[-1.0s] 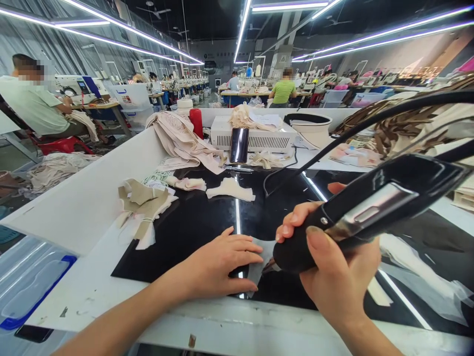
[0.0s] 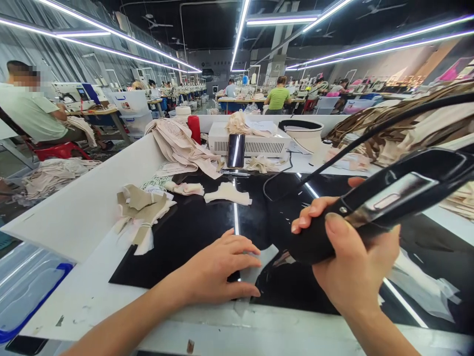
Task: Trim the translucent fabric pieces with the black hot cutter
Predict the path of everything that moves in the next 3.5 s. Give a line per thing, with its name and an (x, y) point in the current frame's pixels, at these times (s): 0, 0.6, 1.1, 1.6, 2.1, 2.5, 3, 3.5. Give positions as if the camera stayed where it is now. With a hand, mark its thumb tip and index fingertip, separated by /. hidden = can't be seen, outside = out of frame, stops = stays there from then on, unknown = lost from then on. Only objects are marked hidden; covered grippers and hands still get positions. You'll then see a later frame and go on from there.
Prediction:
black hot cutter: (378, 206) (360, 203) (362, 202) (361, 198) (377, 194) stops
translucent fabric piece: (257, 266) (259, 266) (257, 265) (256, 264) (249, 266) (235, 252) (229, 193) (227, 193)
left hand: (260, 302)/(263, 272) (263, 303)/(268, 260) unknown
right hand: (320, 208)/(351, 182) (302, 210)/(324, 200) (314, 200)/(336, 196) (313, 198)/(334, 189) unknown

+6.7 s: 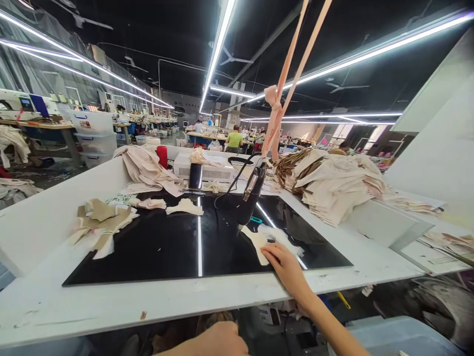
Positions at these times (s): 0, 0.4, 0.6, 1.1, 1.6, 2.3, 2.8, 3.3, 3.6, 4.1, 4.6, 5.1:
translucent fabric piece: (257, 243) (257, 243) (257, 243) (258, 247) (261, 243) (232, 269) (223, 263) (208, 263) (205, 262) (202, 258) stops
left hand: outside (243, 323)/(236, 328) (237, 306)/(230, 312) (253, 273)/(256, 258) (259, 278)/(259, 266) (236, 240)/(239, 261) (231, 260)/(227, 263) (212, 255)/(207, 258) (205, 251)/(202, 254) (200, 248)/(197, 251) (207, 243)/(199, 249) (206, 236)/(201, 247)
right hand: (260, 253)/(259, 247) (257, 253)/(257, 246) (257, 252)/(256, 246) (264, 255)/(259, 259) (274, 235)/(269, 238) (247, 273)/(235, 274) (244, 264)/(237, 266) unknown

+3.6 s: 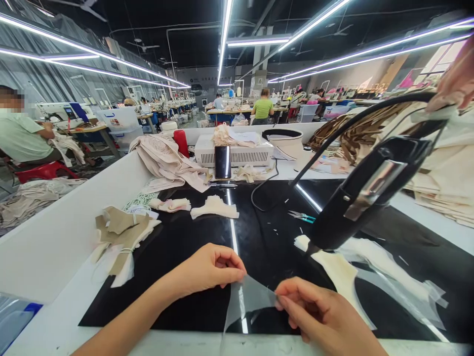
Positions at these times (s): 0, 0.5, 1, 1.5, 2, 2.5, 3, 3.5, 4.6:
translucent fabric piece: (250, 299) (244, 291) (244, 297) (245, 294) (253, 277) stops
translucent fabric piece: hidden hidden hidden hidden hidden (364, 274) (357, 270) (362, 270) (414, 308)
left hand: (248, 278)/(244, 280) (239, 270)/(235, 273) (250, 270)/(239, 274) (248, 260)/(241, 274) (236, 268)/(245, 274) (239, 267)/(244, 264) (239, 268)/(245, 266) (238, 269)/(245, 267) (240, 267)/(250, 265)
right hand: (276, 295)/(276, 308) (271, 299)/(275, 315) (271, 301)/(264, 312) (264, 290)/(263, 301) (277, 285)/(268, 286) (381, 284)/(367, 277) (370, 275)/(351, 271) (375, 268)/(360, 271) (414, 265)/(389, 268)

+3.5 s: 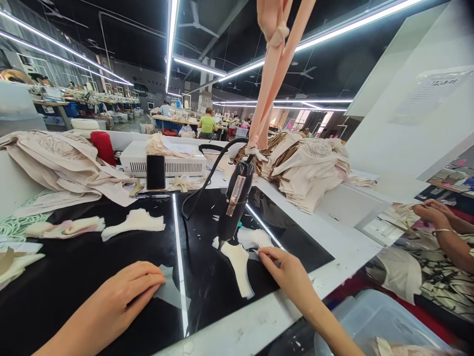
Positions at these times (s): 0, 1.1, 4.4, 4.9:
translucent fabric piece: (170, 289) (170, 290) (161, 300) (176, 294)
translucent fabric piece: (256, 255) (262, 273) hidden hidden
left hand: (157, 288)/(167, 284) (158, 285)/(170, 280) (168, 286)/(165, 297) (171, 284)/(171, 290)

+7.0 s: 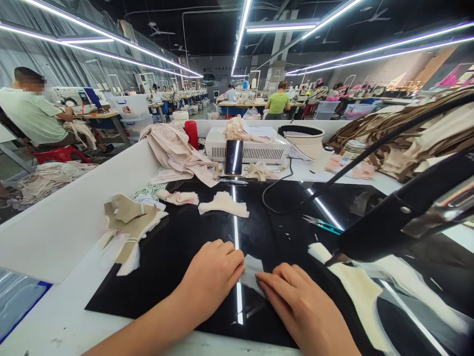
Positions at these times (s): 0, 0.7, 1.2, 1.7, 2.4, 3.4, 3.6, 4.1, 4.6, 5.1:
black hot cutter: (415, 213) (415, 213) (415, 213) (419, 213) (354, 206) (346, 206) (339, 207) (335, 203) (353, 201) hidden
translucent fabric piece: (252, 272) (258, 273) (258, 272) (275, 297) (272, 296) (277, 298) (277, 298) (277, 298) (277, 295) (273, 292)
left hand: (240, 265)/(237, 272) (255, 287)/(261, 289) (255, 288)/(260, 289) (260, 297)/(269, 299) (258, 294)/(263, 298) (261, 297)/(265, 298) (263, 295)/(267, 296) (261, 296)/(266, 297) (275, 308)/(271, 297) (273, 311)/(271, 297)
right hand: (268, 281)/(258, 280) (272, 283)/(262, 287) (270, 281)/(257, 278) (399, 268)/outside (306, 231)/(315, 206) (298, 221)/(312, 204) (293, 224)/(305, 204) (287, 220)/(298, 201) (300, 226)/(317, 198) (390, 276)/(391, 241)

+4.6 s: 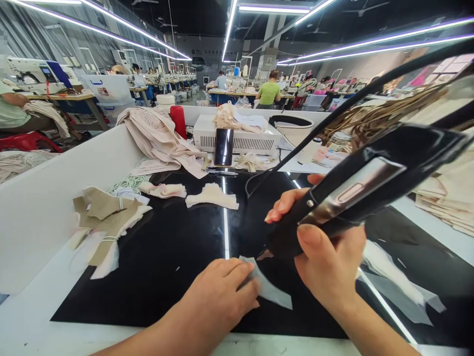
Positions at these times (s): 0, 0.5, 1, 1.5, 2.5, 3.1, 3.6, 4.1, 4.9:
black hot cutter: (359, 193) (452, 260) (450, 261) (454, 263) (294, 213) (293, 215) (296, 221) (331, 215) (336, 212)
translucent fabric piece: (264, 285) (260, 282) (260, 283) (261, 283) (234, 284) (234, 284) (234, 284) (242, 277) (250, 280)
left hand: (262, 297)/(258, 286) (260, 301)/(258, 287) (260, 301)/(257, 285) (256, 300)/(261, 284) (201, 259)/(206, 264) (202, 262)/(208, 266) (203, 261)/(208, 266) (212, 291)/(221, 281) (235, 288)/(249, 261)
right hand: (292, 220)/(309, 189) (382, 269)/(380, 232) (380, 267)/(378, 235) (391, 278)/(381, 237) (234, 237)/(251, 207) (237, 238)/(252, 210) (237, 248)/(251, 216) (278, 240)/(285, 208) (288, 225)/(301, 202)

